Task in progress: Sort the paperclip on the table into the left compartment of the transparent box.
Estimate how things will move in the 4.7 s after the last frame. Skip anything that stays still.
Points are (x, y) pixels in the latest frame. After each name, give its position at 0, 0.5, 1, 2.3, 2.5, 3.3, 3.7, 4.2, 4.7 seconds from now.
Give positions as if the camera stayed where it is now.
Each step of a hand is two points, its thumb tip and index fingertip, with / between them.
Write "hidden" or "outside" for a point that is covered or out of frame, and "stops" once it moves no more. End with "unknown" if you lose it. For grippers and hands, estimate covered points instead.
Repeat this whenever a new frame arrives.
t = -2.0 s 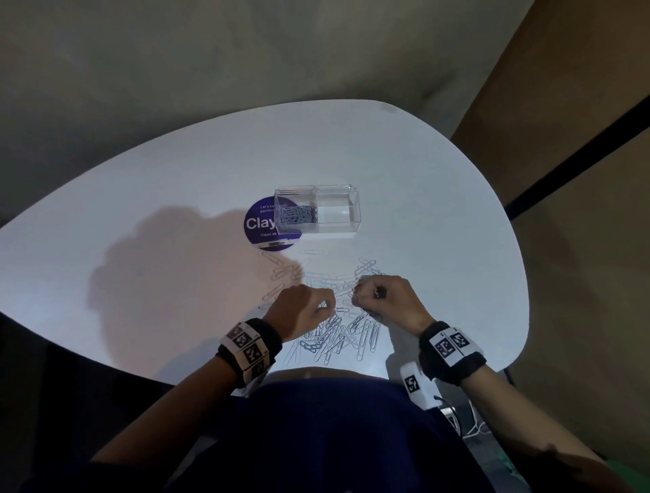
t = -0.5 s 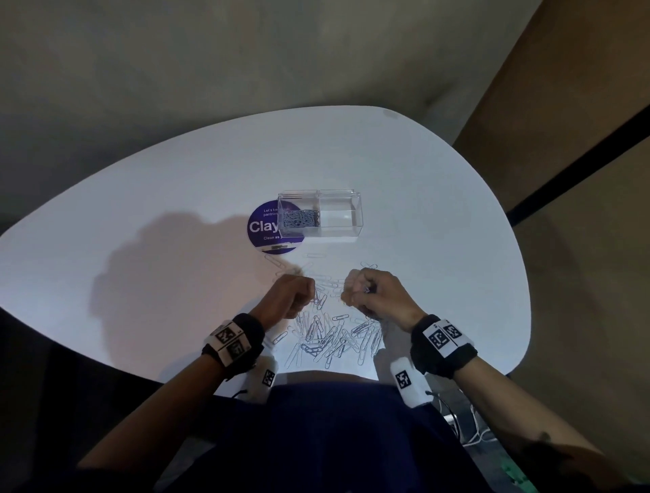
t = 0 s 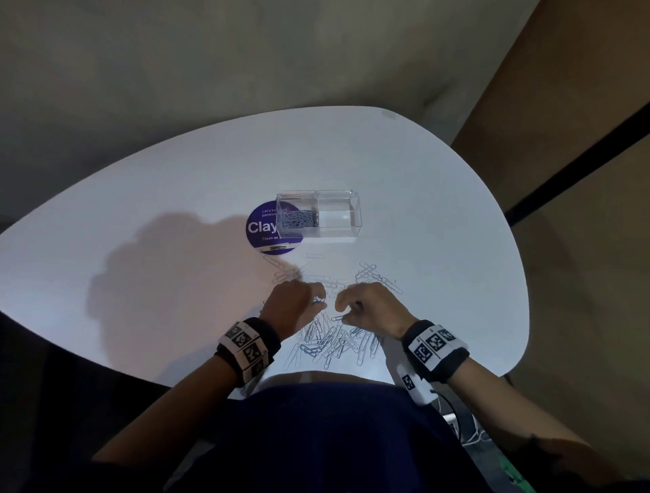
left hand: (327, 300)/(325, 292) (317, 298)/(312, 296) (301, 281)/(298, 285) (259, 245)/(268, 246) (271, 278)/(284, 278) (293, 304)/(290, 300) (279, 293)/(286, 295) (293, 293)/(286, 301) (296, 312)/(300, 302)
right hand: (344, 321)/(340, 313) (338, 315)/(351, 314) (349, 292)/(334, 290) (286, 209)/(288, 212) (294, 209)/(289, 211) (315, 296)/(310, 294) (324, 294)/(325, 299) (336, 284)/(330, 287) (325, 301)/(320, 296)

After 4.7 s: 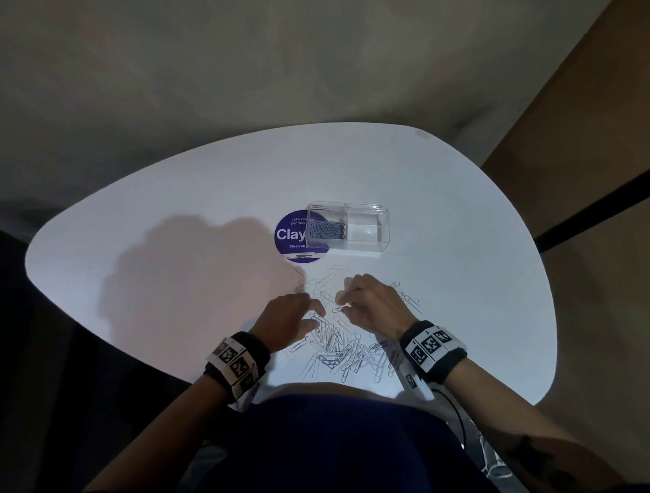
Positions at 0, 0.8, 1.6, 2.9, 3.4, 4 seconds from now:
left hand: (318, 321)/(322, 311) (304, 302)/(299, 305) (285, 295)/(294, 305) (294, 321)/(286, 322) (284, 312)/(280, 316) (298, 329)/(290, 329)
right hand: (347, 314)/(342, 308) (344, 319)/(348, 317) (324, 321)/(321, 318) (338, 306)/(341, 311) (337, 304)/(327, 307) (319, 325)/(312, 323)

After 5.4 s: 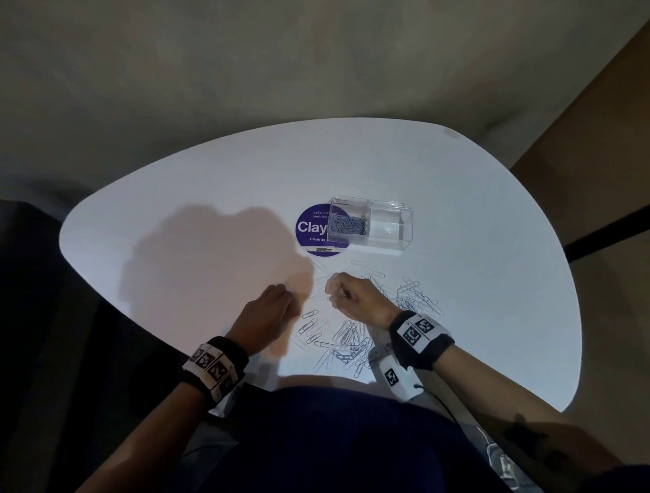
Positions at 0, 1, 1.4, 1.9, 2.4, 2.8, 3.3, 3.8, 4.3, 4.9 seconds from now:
left hand: (296, 312)/(287, 313) (305, 325)/(302, 325) (303, 322)/(299, 323) (294, 317)/(304, 318) (316, 328)/(312, 320) (318, 327)/(321, 319) (321, 322)/(321, 321) (320, 313)/(312, 308) (345, 313)/(332, 320) (333, 310)/(331, 302)
right hand: (334, 297)/(332, 297) (316, 313)/(316, 313) (335, 305)/(343, 305) (338, 312)/(344, 319) (358, 325)/(352, 325) (367, 320)/(360, 316) (353, 335)/(358, 337) (361, 319)/(358, 317) (370, 333)/(368, 329) (375, 303)/(364, 291)

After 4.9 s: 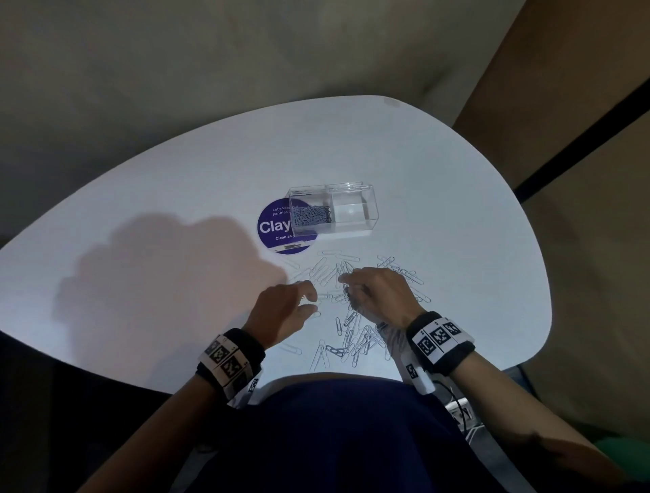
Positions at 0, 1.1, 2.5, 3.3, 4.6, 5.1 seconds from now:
left hand: (316, 306)/(312, 299) (316, 322)/(313, 321) (338, 325)/(324, 334) (315, 316)/(305, 323) (294, 194)/(306, 192) (297, 258)/(308, 256)
right hand: (356, 289)/(342, 280) (358, 281)/(354, 276) (351, 305)/(375, 314) (351, 315)/(355, 315) (321, 206)/(323, 210) (328, 206)/(313, 206)

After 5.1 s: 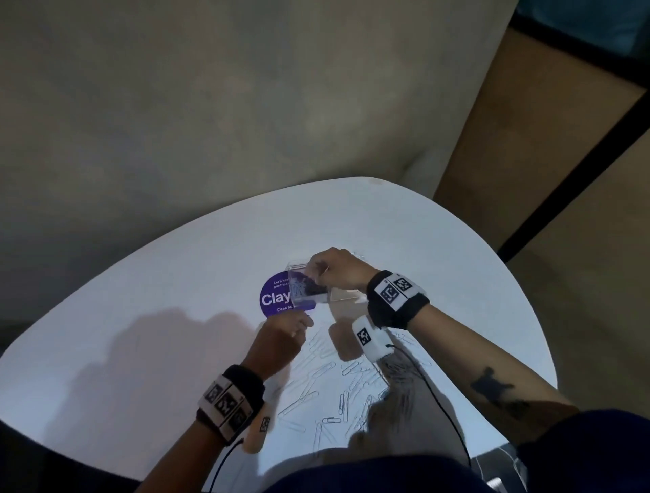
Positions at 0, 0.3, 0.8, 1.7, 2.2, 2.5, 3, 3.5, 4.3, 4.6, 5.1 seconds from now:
left hand: (297, 329)/(307, 327) (336, 339)/(343, 327) (356, 380)/(370, 357) (342, 355)/(344, 342) (319, 340)/(323, 340) (335, 347)/(339, 338) (333, 351)/(332, 351) (343, 402)/(340, 378) (332, 381)/(325, 386) (331, 385)/(330, 380) (331, 387)/(325, 384)
right hand: (323, 279)/(310, 280) (383, 304)/(371, 303) (421, 344)/(417, 347) (390, 335)/(388, 341) (362, 336)/(363, 345) (377, 318)/(377, 326) (359, 340)/(357, 336) (360, 344)/(364, 347) (378, 337)/(371, 336) (376, 349)/(394, 349) (360, 355)/(376, 355)

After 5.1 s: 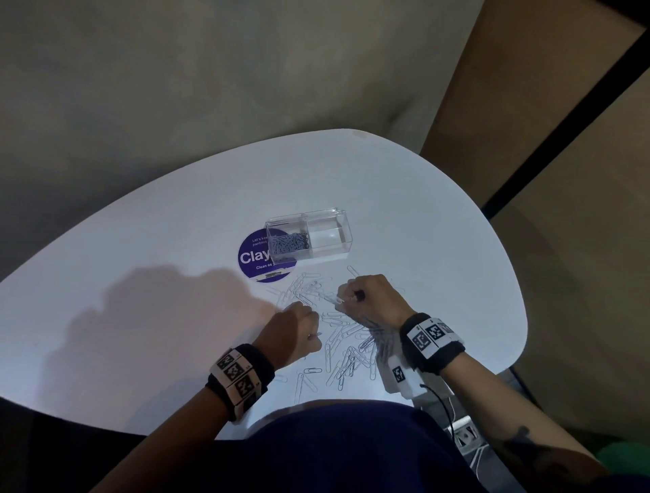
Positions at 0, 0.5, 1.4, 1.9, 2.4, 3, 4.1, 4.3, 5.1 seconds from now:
left hand: (312, 340)/(306, 337) (324, 298)/(318, 308) (323, 312)/(312, 312) (319, 306)/(317, 311) (326, 310)/(322, 317) (340, 299)/(340, 301) (335, 302)/(332, 317) (327, 301)/(321, 302) (334, 321)/(331, 317)
right hand: (341, 309)/(357, 308) (369, 300)/(380, 301) (382, 296)/(387, 300) (380, 289)/(382, 294) (375, 281)/(381, 289) (374, 294)/(371, 291) (375, 293)/(374, 294) (376, 290)/(375, 284) (370, 307)/(372, 309)

